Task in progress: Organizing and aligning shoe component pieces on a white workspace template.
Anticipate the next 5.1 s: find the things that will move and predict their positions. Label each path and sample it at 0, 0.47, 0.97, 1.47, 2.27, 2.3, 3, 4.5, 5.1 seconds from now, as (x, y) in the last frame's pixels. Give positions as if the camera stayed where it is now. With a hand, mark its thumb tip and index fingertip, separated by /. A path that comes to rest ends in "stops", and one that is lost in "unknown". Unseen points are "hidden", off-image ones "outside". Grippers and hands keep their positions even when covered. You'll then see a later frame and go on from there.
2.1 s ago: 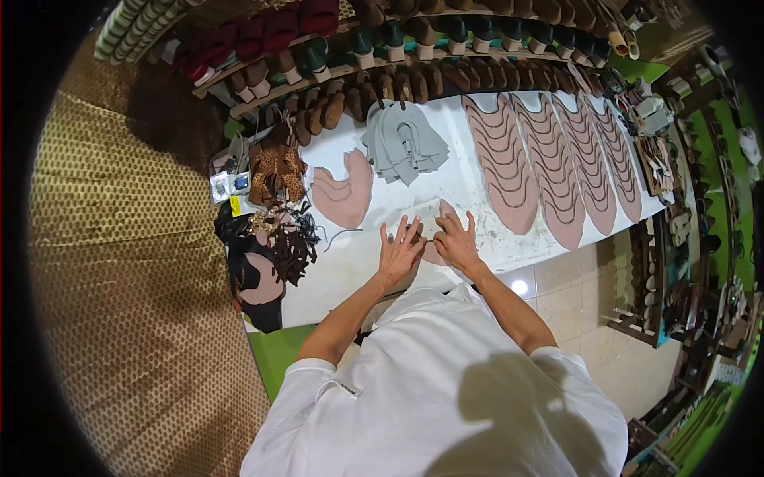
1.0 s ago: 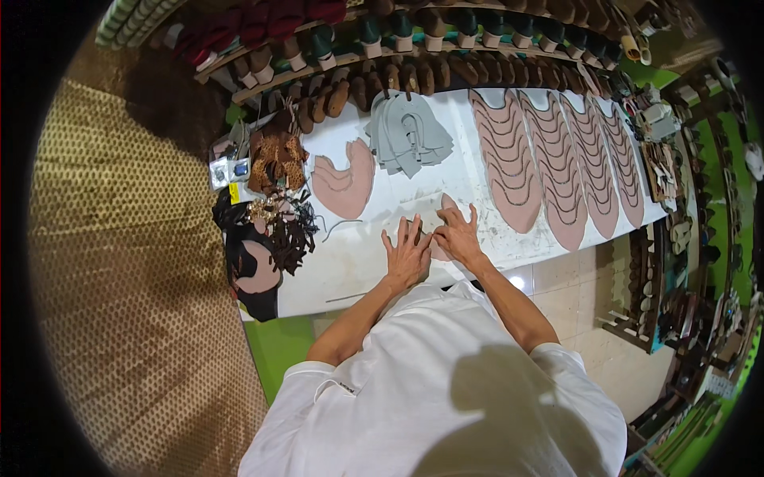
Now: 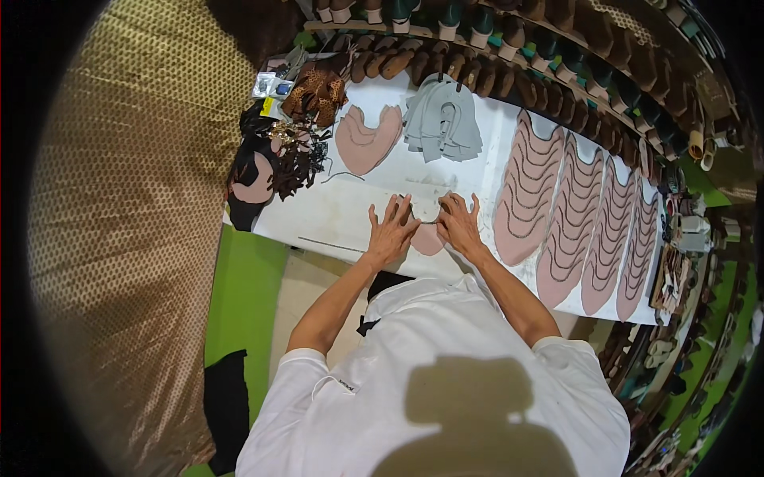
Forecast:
pink U-shaped shoe upper: (426, 238) (429, 240) (434, 241) (435, 240) (437, 238) (436, 238) (439, 238) stops
left hand: (410, 234)/(420, 222) (413, 235)/(424, 224) (424, 241)/(430, 224) (423, 241)/(430, 223) (424, 237)/(430, 227) (425, 237)/(431, 226) (426, 239)/(435, 224) stops
right hand: (441, 225)/(443, 223) (440, 224)/(442, 222) (441, 227)/(444, 223) (447, 224)/(449, 221) (446, 220)/(446, 217) (445, 220)/(445, 217) (444, 216)/(444, 213) (446, 211)/(446, 207) (447, 211)/(445, 209)

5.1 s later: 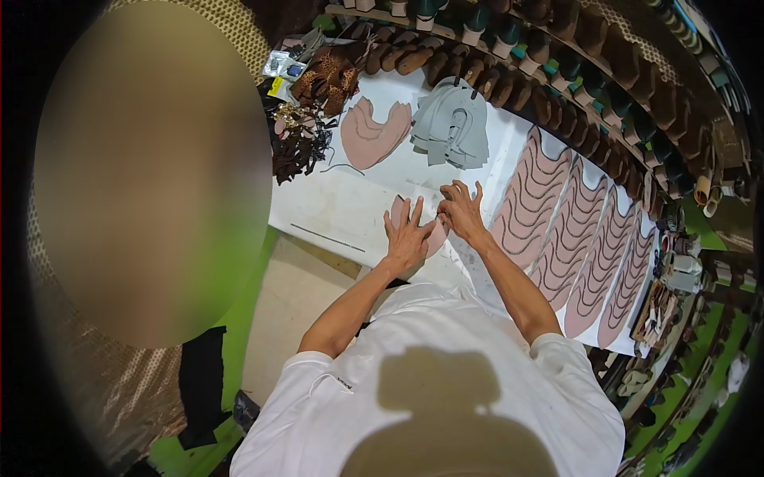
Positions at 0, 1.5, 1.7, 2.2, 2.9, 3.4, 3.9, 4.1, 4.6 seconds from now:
left hand: (421, 241)/(433, 225) (424, 239)/(436, 220) (424, 238)/(437, 219) (427, 238)/(439, 213) (429, 238)/(438, 214) (431, 234)/(438, 214) (431, 229)/(439, 210) stops
right hand: (443, 216)/(441, 214) (443, 209)/(444, 207) (443, 210)/(444, 208) (445, 212)/(449, 210) (443, 207)/(448, 203) (447, 210)/(449, 197) (447, 207)/(446, 203) (448, 212)/(452, 208) (447, 203)/(451, 202)

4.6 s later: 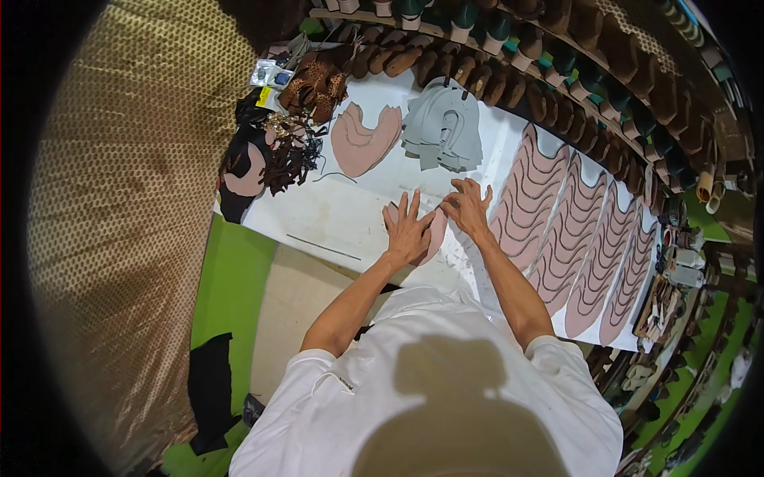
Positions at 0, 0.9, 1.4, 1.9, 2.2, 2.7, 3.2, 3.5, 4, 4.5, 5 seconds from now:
pink U-shaped shoe upper: (434, 237) (435, 238) (425, 248) (417, 248) (415, 250) (408, 248) (404, 248) (410, 247) (416, 248) (439, 271) (480, 304)
thin black trim strip: (429, 221) (431, 220) (423, 231) (416, 231) (414, 230) (410, 228) (406, 227) (414, 231) (416, 229) (439, 247) (484, 281)
left hand: (426, 232)/(434, 213) (428, 234)/(434, 212) (417, 247)/(418, 226) (408, 250)/(404, 231) (408, 250)/(405, 229) (411, 249)/(402, 222) (393, 234)/(394, 201) (394, 232)/(393, 200) (397, 228)/(388, 224) (412, 237)/(408, 238) (458, 269)/(453, 265)
right hand: (442, 206)/(446, 205) (449, 207)/(446, 199) (441, 231)/(434, 220) (436, 239)/(428, 231) (429, 244)/(422, 235) (419, 248)/(411, 234) (410, 245)/(404, 235) (425, 239)/(426, 229) (442, 228)/(448, 231) (468, 251)/(472, 251) (508, 295)/(511, 295)

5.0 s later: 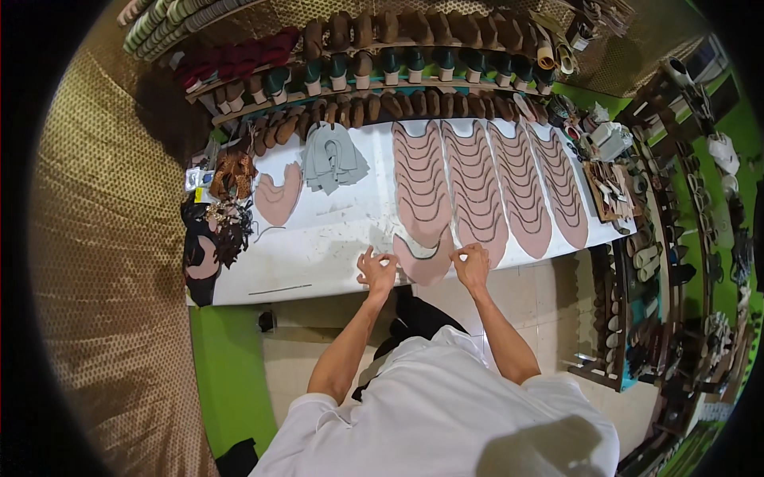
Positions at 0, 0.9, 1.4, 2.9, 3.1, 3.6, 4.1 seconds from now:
pink U-shaped shoe upper: (424, 270) (428, 250) stops
thin black trim strip: (424, 258) (424, 242) (424, 240) hidden hidden hidden hidden
pink U-shaped shoe upper: (277, 210) (277, 210) (277, 210) (277, 210) (273, 214) (273, 205) (267, 188)
left hand: (396, 259)/(392, 261) (396, 241)/(394, 243) (397, 243)/(392, 239) (297, 268)/(295, 260) (282, 268)/(282, 261) (279, 248)/(281, 240) (301, 235)/(300, 218)
right hand: (451, 256)/(455, 255) (448, 235)/(453, 236) (446, 235)/(451, 227) (307, 229)/(302, 228) (299, 224)/(293, 225) (290, 212)/(292, 209) (277, 178)/(280, 176)

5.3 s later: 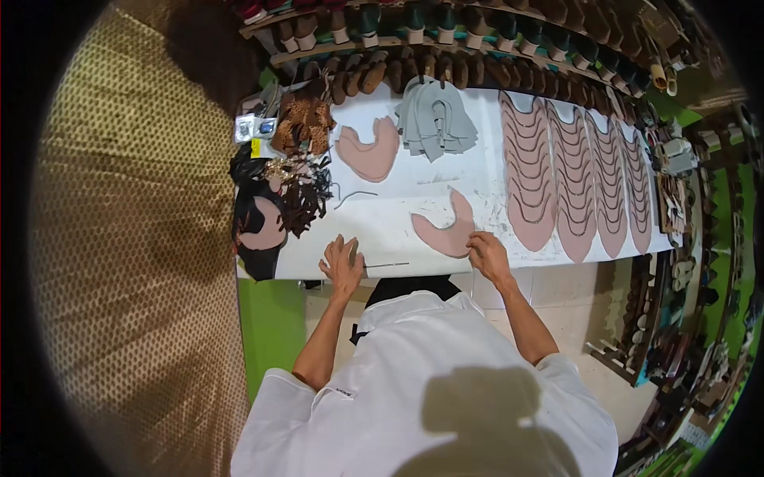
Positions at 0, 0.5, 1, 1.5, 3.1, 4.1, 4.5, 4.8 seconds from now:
thin black trim strip: (380, 265) (366, 267) (364, 267) (412, 245) (448, 229) (425, 219) stops
left hand: (362, 257)/(356, 240) (332, 275)/(328, 265) (329, 274)/(327, 269) (371, 239)/(370, 236) (416, 231)/(413, 223) stops
right hand: (473, 251)/(470, 246) (410, 265)/(411, 261) (405, 265)/(405, 262) (457, 255)/(458, 253) (435, 224)/(439, 221) (422, 221)/(424, 217) stops

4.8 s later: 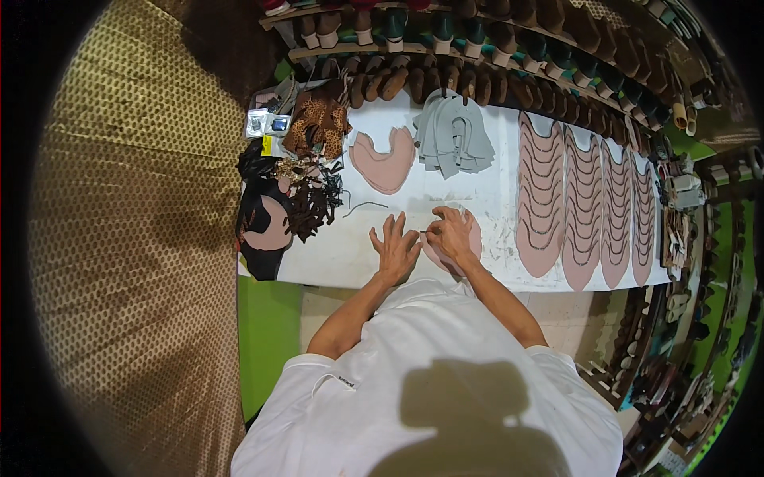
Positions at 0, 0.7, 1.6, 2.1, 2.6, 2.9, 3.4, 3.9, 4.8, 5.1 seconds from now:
left hand: (420, 246)/(419, 233) (425, 244)/(423, 234) (423, 246)/(427, 232) (424, 247)/(430, 232) (425, 247)/(432, 233) (427, 244)/(432, 234) (426, 248)/(433, 236) (425, 248)/(435, 235) stops
right hand: (430, 235)/(431, 232) (444, 244)/(445, 241) (443, 240)/(445, 237) (441, 242)/(444, 242) (441, 242)/(444, 242) (440, 242)/(444, 242) (442, 241)/(446, 241) (440, 244)/(444, 246) (449, 248)/(451, 246) (447, 252)/(449, 251)

